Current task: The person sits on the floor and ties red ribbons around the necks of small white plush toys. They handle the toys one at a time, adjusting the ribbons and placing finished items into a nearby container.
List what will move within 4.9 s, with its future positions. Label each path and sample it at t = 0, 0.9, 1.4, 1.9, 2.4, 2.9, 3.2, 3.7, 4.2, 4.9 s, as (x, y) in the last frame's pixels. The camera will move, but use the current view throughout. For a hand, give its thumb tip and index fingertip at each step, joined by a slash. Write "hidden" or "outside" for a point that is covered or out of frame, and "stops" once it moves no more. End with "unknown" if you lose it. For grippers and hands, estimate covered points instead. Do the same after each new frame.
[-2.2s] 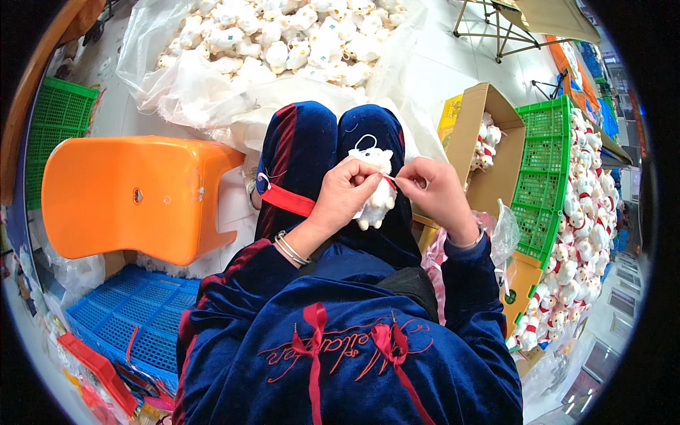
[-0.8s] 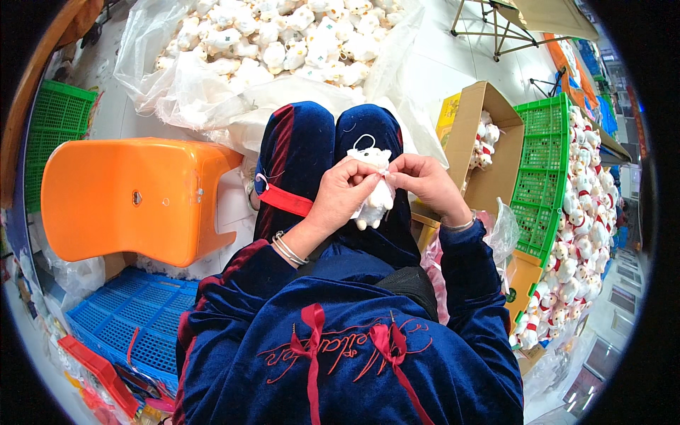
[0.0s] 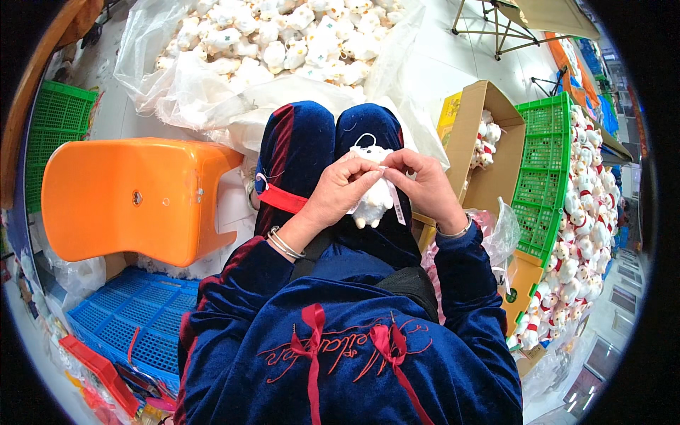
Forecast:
right hand: (386, 171)/(385, 167) (385, 163)/(390, 163) (383, 163)/(392, 166) (380, 163)/(384, 162) (385, 175)/(383, 176) (387, 179)/(386, 178) (386, 179)/(389, 175) (387, 180)/(390, 174) (387, 182)/(389, 177) (390, 187)/(386, 178)

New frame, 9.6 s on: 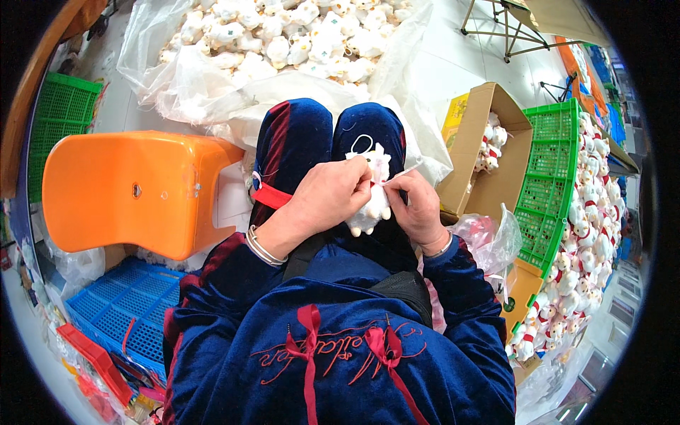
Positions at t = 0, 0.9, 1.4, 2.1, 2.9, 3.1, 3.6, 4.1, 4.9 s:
small white plush toy: (371, 191) (371, 189) (366, 193) (361, 195) (359, 199) stops
red collar with pale pink ribbon ties: (380, 184) (382, 193) (371, 189) (363, 189) (361, 197) stops
left hand: (366, 182)/(363, 177) (374, 199)/(376, 195) (363, 190)/(358, 185) (360, 193)/(346, 201) (357, 197)/(348, 200) (359, 198)/(350, 203) stops
right hand: (387, 188)/(392, 183) (382, 209)/(386, 201) (382, 195)/(389, 187) (375, 190)/(375, 190) (366, 201)/(371, 202) (365, 203)/(371, 204) stops

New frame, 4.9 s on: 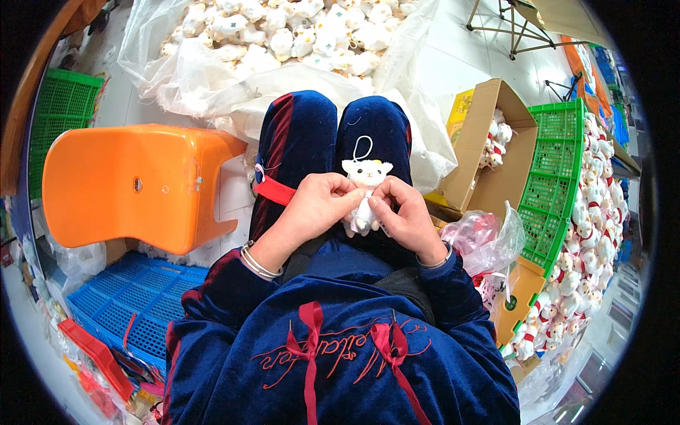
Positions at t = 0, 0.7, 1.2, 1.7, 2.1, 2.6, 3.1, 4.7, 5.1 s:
left hand: (362, 192)/(356, 199) (362, 195)/(357, 203) (356, 194)/(357, 205) (353, 193)/(353, 198) (350, 201)/(351, 189) (350, 200)/(347, 194) (348, 200)/(343, 195) (358, 214)/(348, 209) (358, 206)/(351, 204)
right hand: (370, 201)/(376, 203) (372, 203)/(377, 206) (364, 201)/(375, 204) (362, 205)/(373, 205) (357, 205)/(366, 205) (360, 203)/(366, 205) (370, 196)/(362, 195) (387, 214)/(386, 212) (420, 200)/(411, 203)

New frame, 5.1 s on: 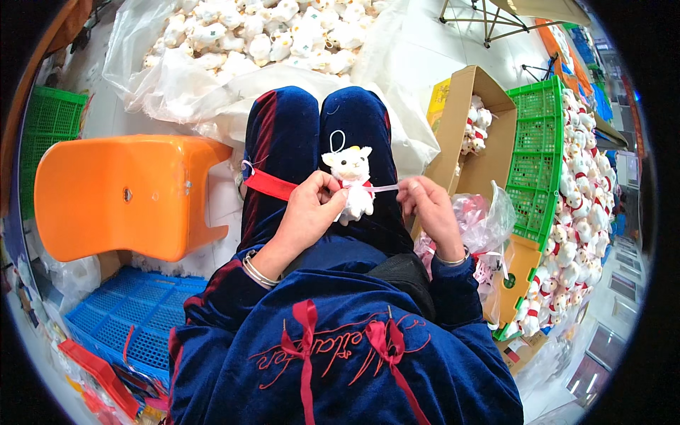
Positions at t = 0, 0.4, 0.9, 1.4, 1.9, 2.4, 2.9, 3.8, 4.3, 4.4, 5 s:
small white plush toy: (352, 185) (350, 185) (355, 182) (350, 180) (335, 140) (358, 148) (365, 153) (357, 148) (354, 149) stops
red collar with pale pink ribbon ties: (363, 188) (356, 188) (355, 185) (355, 179) (339, 141) (366, 158) (371, 167) (361, 162) (361, 167) (363, 167) (356, 159)
left hand: (345, 195)/(338, 194) (347, 190)/(336, 195) (354, 182)/(342, 185) (347, 163)/(346, 176) (324, 132)/(327, 144) (358, 160)/(351, 164) (361, 168)/(353, 172) (354, 161)/(349, 165) (355, 168)/(347, 172) (355, 169)/(348, 172) (347, 157)/(346, 164)
right hand: (405, 184)/(397, 188) (363, 199)/(369, 190) (365, 196)/(367, 189) (366, 194)/(362, 185) (366, 149)/(361, 147) (385, 145)/(382, 139) (381, 161)/(378, 149) (377, 161)/(371, 170) (370, 157)/(363, 174) (371, 158)/(365, 173) (368, 161)/(376, 157)

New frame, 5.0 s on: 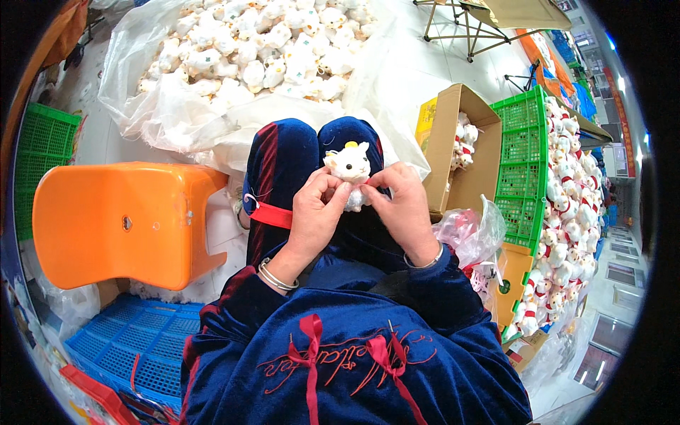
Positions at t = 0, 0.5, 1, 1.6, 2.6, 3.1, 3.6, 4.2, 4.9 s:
small white plush toy: (351, 176) (354, 177) (349, 176) (342, 175) (328, 175) (352, 173) (356, 176) (358, 177) (331, 169)
red collar with pale pink ribbon ties: (356, 187) (362, 189) (354, 187) (347, 185) (326, 183) (355, 183) (359, 187) (361, 190) (332, 177)
left hand: (347, 186)/(346, 192) (349, 188)/(346, 192) (346, 188)/(342, 191) (336, 184)/(337, 187) (322, 188)/(319, 189) (351, 188)/(344, 189) (354, 188)/(347, 194) (356, 190)/(350, 192) (324, 170)/(323, 176)
right hand: (367, 189)/(375, 184) (375, 184)/(372, 177) (359, 181)/(361, 181) (357, 176)/(356, 182) (338, 176)/(340, 178) (364, 180)/(365, 183) (365, 181)/(366, 182) (365, 178)/(364, 183) (341, 166)/(338, 174)

